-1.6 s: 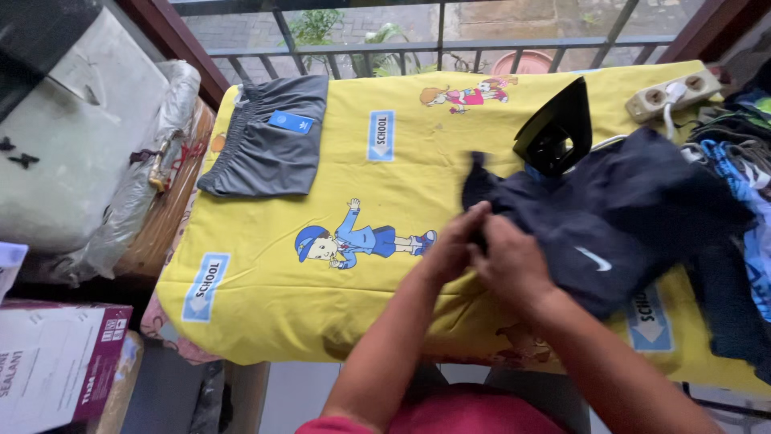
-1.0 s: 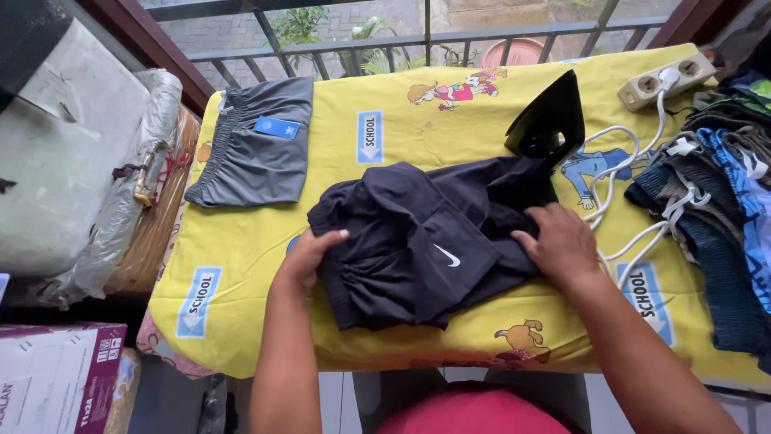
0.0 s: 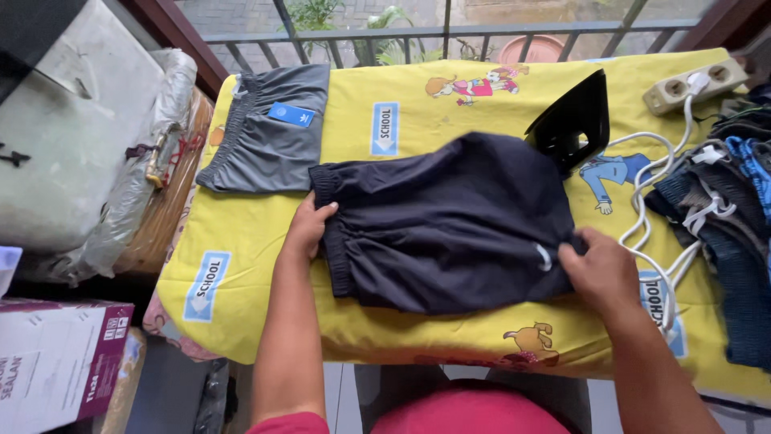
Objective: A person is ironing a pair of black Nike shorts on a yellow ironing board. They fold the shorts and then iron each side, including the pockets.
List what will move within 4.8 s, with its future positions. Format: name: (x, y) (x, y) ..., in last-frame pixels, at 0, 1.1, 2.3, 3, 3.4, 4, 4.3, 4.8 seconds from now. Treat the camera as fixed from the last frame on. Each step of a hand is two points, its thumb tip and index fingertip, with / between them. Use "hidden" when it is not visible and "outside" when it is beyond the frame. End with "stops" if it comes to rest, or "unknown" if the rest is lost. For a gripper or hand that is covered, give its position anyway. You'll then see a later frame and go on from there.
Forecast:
black Nike shorts: (443, 227) (458, 239) (458, 234) (460, 205) (450, 220) (455, 221) (450, 230) (448, 232)
left hand: (340, 202)/(334, 187) (320, 204)/(329, 189) (318, 224)/(308, 189) (322, 179)/(311, 157) (335, 183)/(328, 182) (346, 213)/(329, 205) (337, 224)/(320, 218) (347, 165)/(328, 162)
right hand: (560, 249)/(569, 239) (578, 189)/(600, 158) (575, 229)/(585, 186) (605, 177)/(608, 174) (573, 206)/(578, 210) (543, 216)/(574, 194) (549, 230)/(565, 199) (505, 175)/(516, 160)

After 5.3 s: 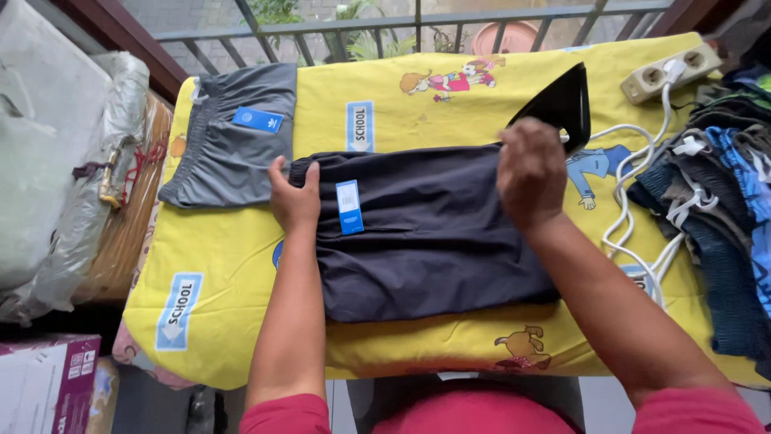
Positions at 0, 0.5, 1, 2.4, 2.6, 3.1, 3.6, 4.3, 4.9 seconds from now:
left hand: (311, 165)/(281, 156) (328, 169)/(305, 158) (459, 244)/(463, 250) (373, 220)/(353, 195) (356, 220)/(323, 197) (374, 179)/(362, 158) (453, 220)/(425, 183) (459, 233)/(424, 181) (384, 208)/(344, 181)
right hand: (498, 151)/(499, 132) (531, 219)/(560, 192) (539, 217)/(541, 194) (476, 248)/(483, 211) (478, 249)/(501, 207) (436, 208)/(452, 164) (464, 217)/(485, 175) (484, 211)/(495, 180) (452, 202)/(472, 164)

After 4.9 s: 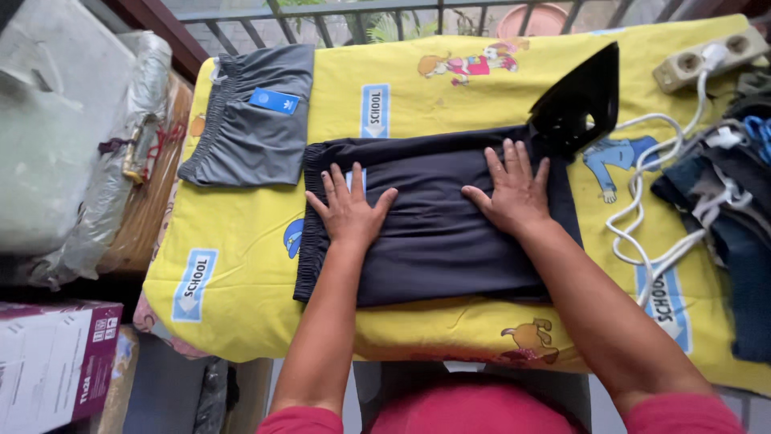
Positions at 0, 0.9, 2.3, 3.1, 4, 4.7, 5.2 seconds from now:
black clothes iron: (578, 102) (578, 102) (541, 228) (459, 264) (367, 281) (338, 280) (495, 263)
left hand: (395, 190)/(356, 162) (386, 230)/(341, 195) (452, 259)/(424, 206) (347, 272)/(326, 242) (294, 280)/(275, 245) (294, 281)/(264, 248) (434, 257)/(407, 214)
right hand: (464, 188)/(487, 150) (538, 198)/(577, 172) (519, 196)/(554, 191) (445, 259)/(455, 235) (353, 281)/(367, 256) (326, 284)/(340, 262) (475, 253)/(506, 241)

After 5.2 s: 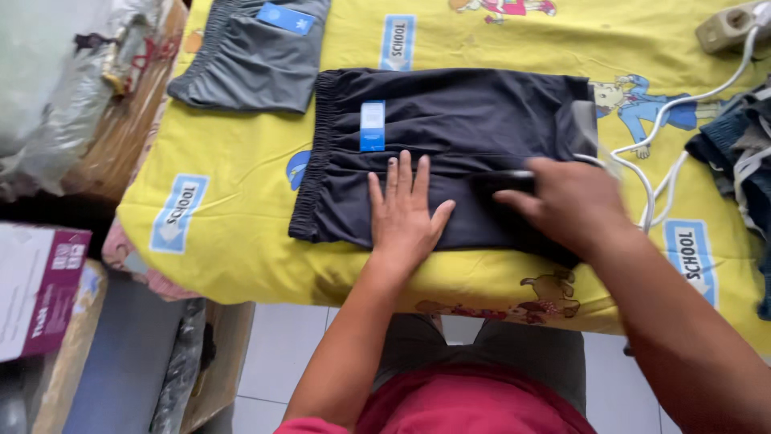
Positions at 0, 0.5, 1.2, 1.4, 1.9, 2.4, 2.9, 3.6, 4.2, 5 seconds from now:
black clothes iron: (524, 207) (540, 182) (542, 120) (509, 138) (479, 107) (568, 110) (534, 114) (405, 120) (375, 98) (500, 135)
left hand: (450, 206)/(427, 155) (466, 221)/(426, 162) (489, 217)/(449, 150) (491, 220)/(437, 148) (490, 217)/(434, 154) (395, 129)/(363, 109) (383, 150)/(396, 133) (335, 149)/(290, 109) (375, 154)/(347, 117) (376, 152)/(356, 124)
right hand: (502, 197)/(535, 188) (527, 166)/(560, 154) (526, 100)/(553, 86) (494, 129)/(508, 100) (441, 91)/(473, 77) (545, 77)/(584, 80) (515, 100)/(543, 92) (388, 121)/(395, 93) (341, 84)/(368, 68) (475, 107)/(506, 98)

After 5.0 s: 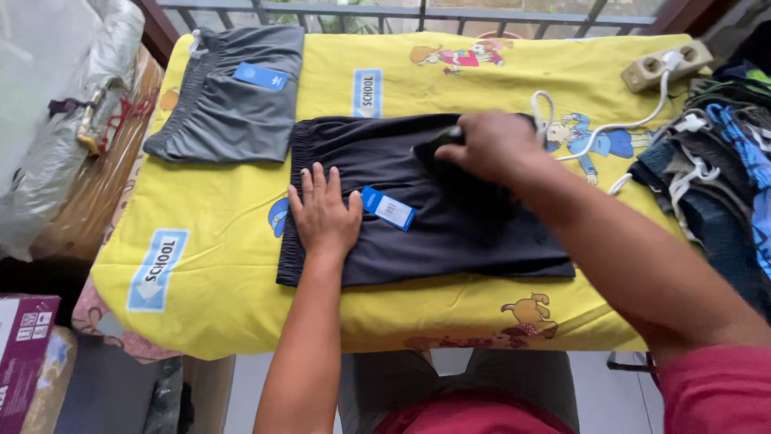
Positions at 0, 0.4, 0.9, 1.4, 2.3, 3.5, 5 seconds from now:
black clothes iron: (467, 172) (534, 185) (465, 251) (591, 226) (579, 224) (534, 206) (534, 206)
left hand: (355, 195)/(333, 170) (354, 194)/(332, 169) (352, 194)/(331, 170) (375, 201)/(369, 166) (408, 171)/(407, 172) (357, 270)/(354, 263) (430, 272)/(416, 269)
right hand: (442, 150)/(469, 140) (512, 159)/(538, 156) (451, 254)/(465, 231) (573, 194)/(603, 193) (553, 197)/(578, 188) (540, 267)/(534, 262) (510, 271)/(511, 265)

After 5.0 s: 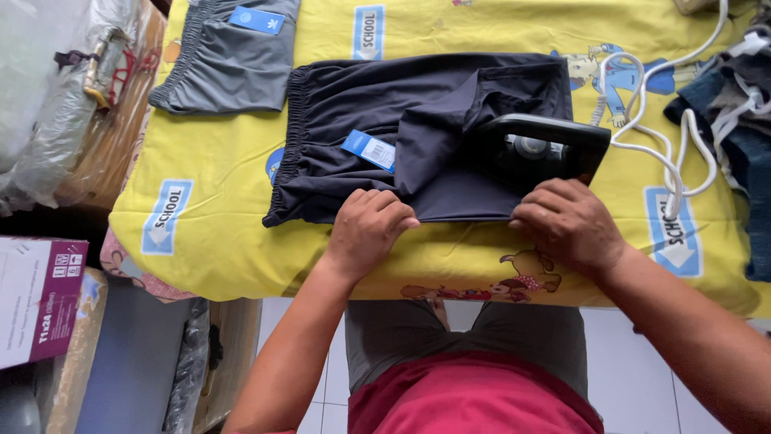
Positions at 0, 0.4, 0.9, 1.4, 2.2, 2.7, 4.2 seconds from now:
black clothes iron: (540, 149) (540, 149) (540, 149) (513, 179) (416, 195) (380, 204) (554, 106)
left hand: (421, 218)/(408, 216) (416, 216)/(395, 219) (483, 256)/(481, 205) (495, 292)/(496, 235) (341, 228)/(341, 214) (302, 229)/(308, 231) (508, 229)/(495, 178)
right hand: (511, 221)/(513, 215) (515, 227)/(509, 227) (518, 203)/(518, 194) (495, 180)/(522, 158) (404, 204)/(415, 175) (371, 213)/(385, 186) (536, 59)/(578, 52)

